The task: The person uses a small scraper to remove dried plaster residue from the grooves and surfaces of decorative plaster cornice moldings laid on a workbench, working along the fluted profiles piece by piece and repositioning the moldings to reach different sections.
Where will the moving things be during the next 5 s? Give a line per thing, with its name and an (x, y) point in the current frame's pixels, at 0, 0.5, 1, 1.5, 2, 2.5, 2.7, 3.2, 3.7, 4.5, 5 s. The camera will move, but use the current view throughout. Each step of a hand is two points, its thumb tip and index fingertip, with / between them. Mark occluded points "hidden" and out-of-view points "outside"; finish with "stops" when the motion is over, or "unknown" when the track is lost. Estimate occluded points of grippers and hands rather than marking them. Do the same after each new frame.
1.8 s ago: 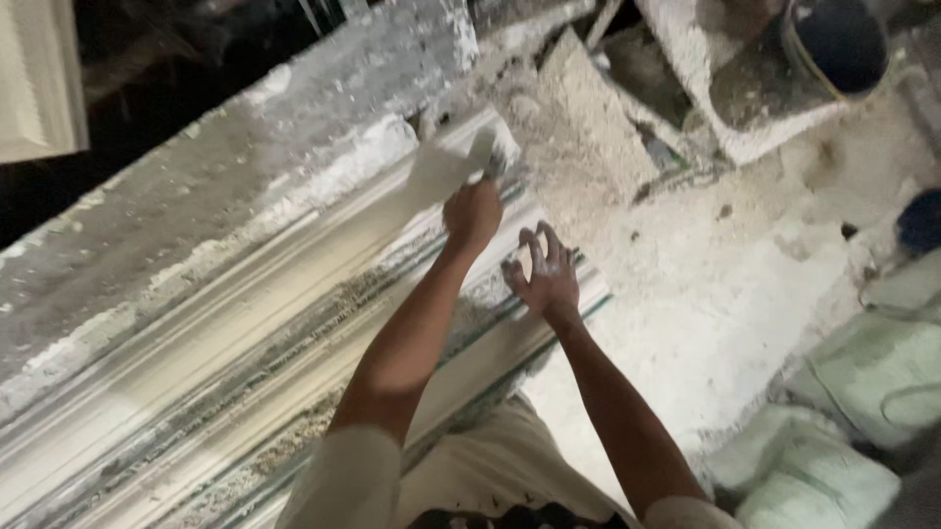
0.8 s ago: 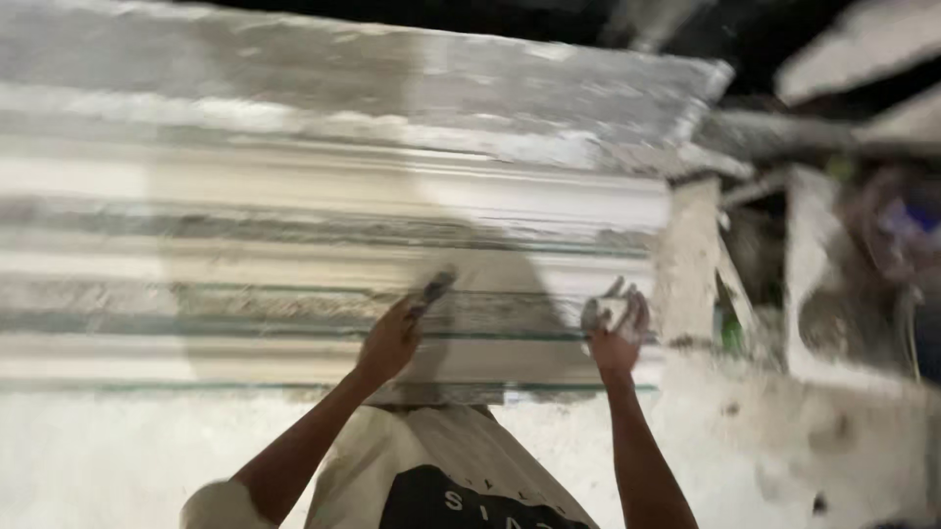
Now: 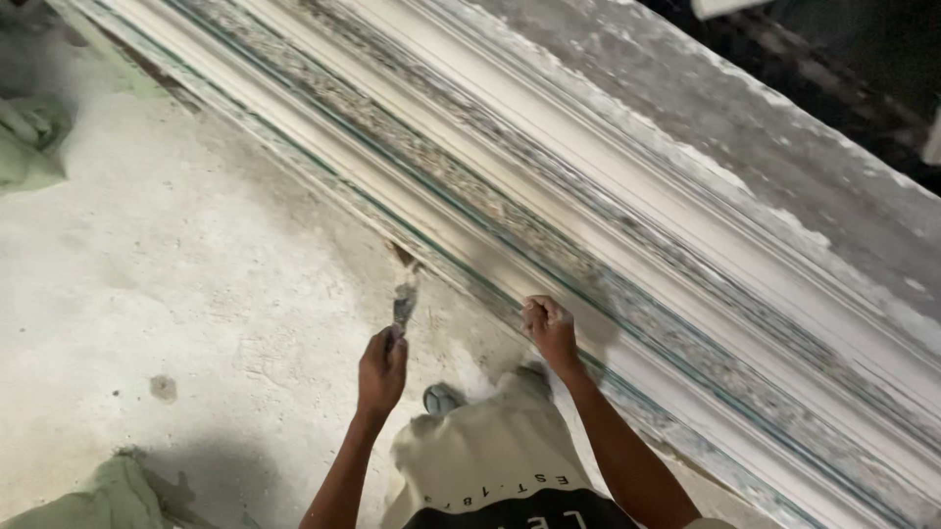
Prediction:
small metal scraper with purple handle: (400, 316) (326, 228) (195, 145) (159, 96) (116, 70) (249, 49) (269, 37) outside outside outside outside
left hand: (401, 341)/(398, 332) (322, 252)/(332, 252) (217, 149)/(217, 164) (178, 97)/(177, 104) (111, 81)/(121, 95) (255, 61)/(258, 67) (267, 58)/(279, 65) outside outside outside outside
right hand: (528, 300)/(522, 299) (444, 208)/(445, 217) (331, 126)/(337, 136) (251, 105)/(262, 114) (264, 101)/(273, 106) (240, 77)/(270, 54) (262, 62)/(283, 42) outside outside outside outside

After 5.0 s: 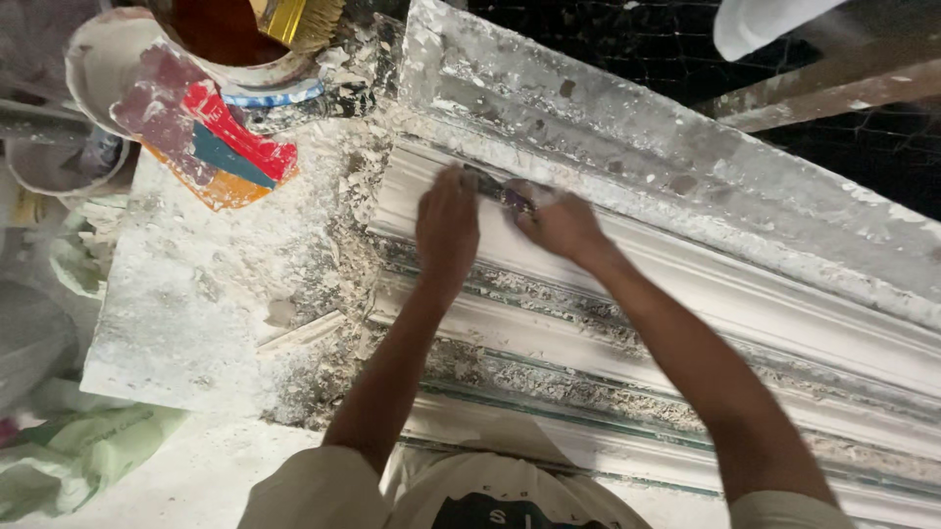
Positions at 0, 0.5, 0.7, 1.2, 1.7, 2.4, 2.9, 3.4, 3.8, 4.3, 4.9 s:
small metal scraper with purple handle: (494, 188) (506, 281) (517, 281) (494, 187) (492, 194) (486, 178) (496, 177) (544, 196) (580, 213) (619, 228) (686, 246)
left hand: (469, 196)/(468, 176) (444, 288)/(441, 261) (477, 292)/(477, 268) (473, 218)/(465, 193) (458, 203)/(471, 179) (441, 160)/(472, 165) (453, 153)/(485, 157) (517, 182)/(533, 178) (559, 201)/(569, 194) (599, 216)/(610, 216) (663, 233)/(672, 232)
right hand: (510, 213)/(509, 184) (523, 301)/(519, 292) (534, 298)/(528, 294) (500, 220)/(499, 200) (617, 292)/(642, 267) (664, 335)/(684, 314) (661, 335)/(682, 313) (660, 337)/(684, 310) (657, 330)/(683, 311) (654, 334)/(679, 313) (634, 323)/(665, 303)

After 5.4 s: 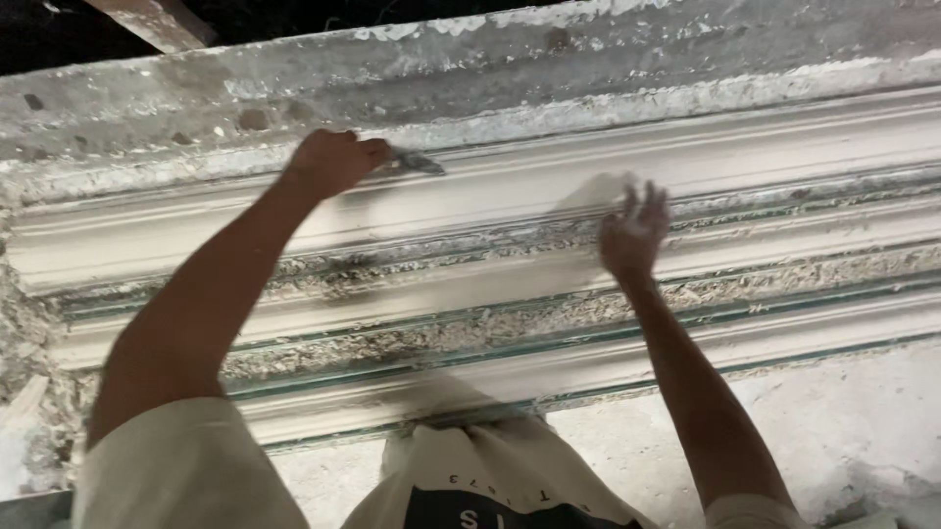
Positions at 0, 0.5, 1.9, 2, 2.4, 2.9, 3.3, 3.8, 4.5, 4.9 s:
small metal scraper with purple handle: (404, 160) (527, 152) (588, 143) (643, 134) (610, 138) (725, 118) (827, 112) (790, 115) (893, 99) (929, 93)
left hand: (364, 162)/(389, 151) (506, 151)/(516, 148) (563, 155)/(573, 138) (609, 134)/(622, 129) (582, 135)/(604, 128) (700, 118)/(709, 111) (799, 119)/(817, 105) (768, 112)/(777, 108) (883, 98)/(873, 96) (913, 89)/(902, 90)
right hand: (610, 206)/(632, 176) (629, 212)/(649, 180) (754, 207)/(775, 178) (755, 207)/(776, 176) (743, 211)/(770, 180) (781, 213)/(799, 182) (926, 185)/outside (918, 183)/outside (904, 196)/(934, 162) outside

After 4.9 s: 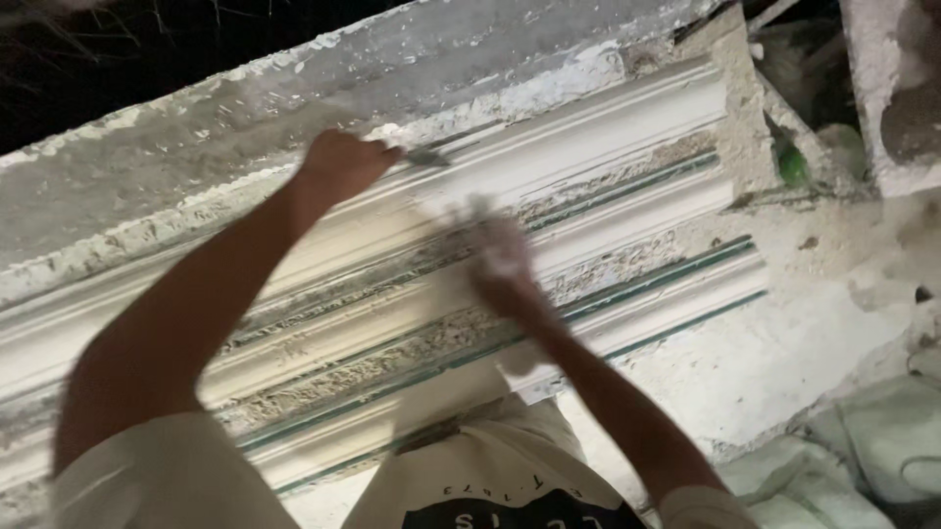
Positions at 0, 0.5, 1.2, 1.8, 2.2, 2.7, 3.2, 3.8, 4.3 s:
small metal scraper with purple handle: (413, 156) (468, 139) (526, 115) (583, 103) (594, 97) (617, 88) (668, 69) (685, 58) (650, 101)
left hand: (377, 163)/(392, 156) (428, 147)/(440, 136) (489, 122)/(501, 108) (554, 112)/(559, 104) (559, 103)/(563, 95) (605, 83)/(596, 84) (658, 56)/(650, 61) (672, 58)/(665, 62) (659, 109)/(659, 85)
right hand: (483, 255)/(475, 222) (620, 177)/(632, 140) (610, 188)/(627, 152) (612, 189)/(629, 153) (611, 194)/(624, 159) (610, 203)/(625, 158) (610, 201)/(626, 160) (604, 197)/(623, 157) (616, 187)/(635, 147)

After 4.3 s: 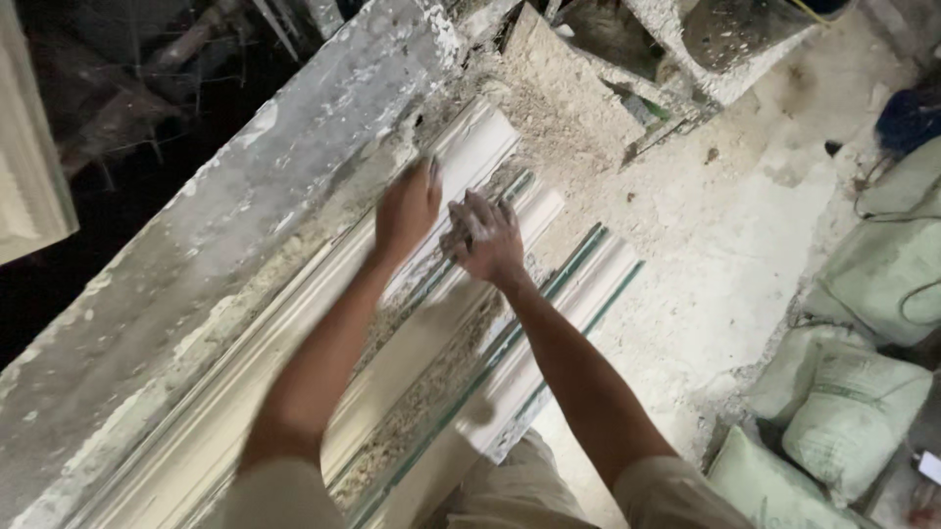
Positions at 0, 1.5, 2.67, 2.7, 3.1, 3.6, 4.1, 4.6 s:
small metal scraper with purple handle: (432, 166) outside outside outside outside outside outside outside
left hand: (443, 169)/(433, 149) outside outside outside outside outside outside outside
right hand: (458, 240)/(454, 199) outside outside outside outside outside outside outside

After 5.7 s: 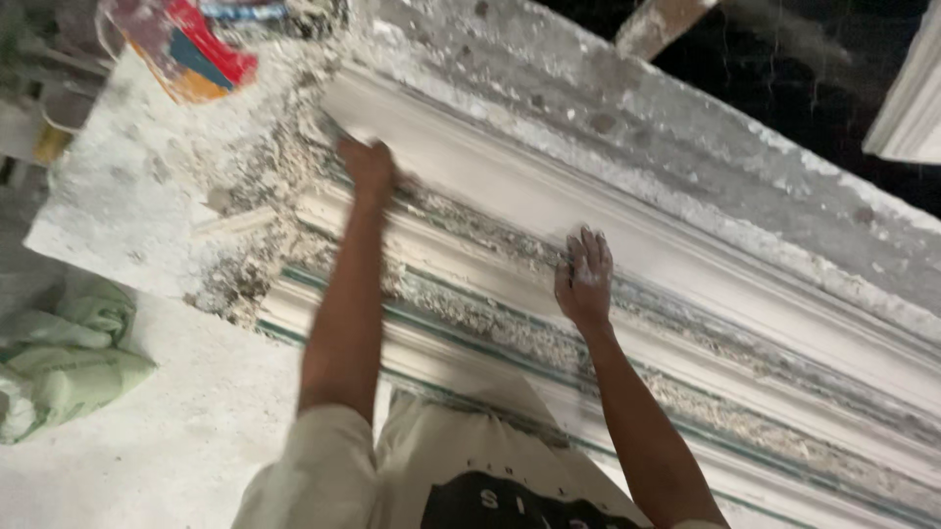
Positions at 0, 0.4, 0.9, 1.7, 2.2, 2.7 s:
small metal scraper with purple handle: (338, 132) (440, 225) (434, 231) (361, 147) (358, 147) (410, 172)
left hand: (378, 144)/(335, 128) (450, 259)/(440, 249) (409, 259)/(408, 242) (319, 149)/(337, 148) (335, 154)/(353, 155) (375, 171)/(390, 172)
right hand: (564, 261)/(571, 236) (560, 258)/(567, 230) (574, 299)/(583, 275) (550, 330)/(570, 308) stops

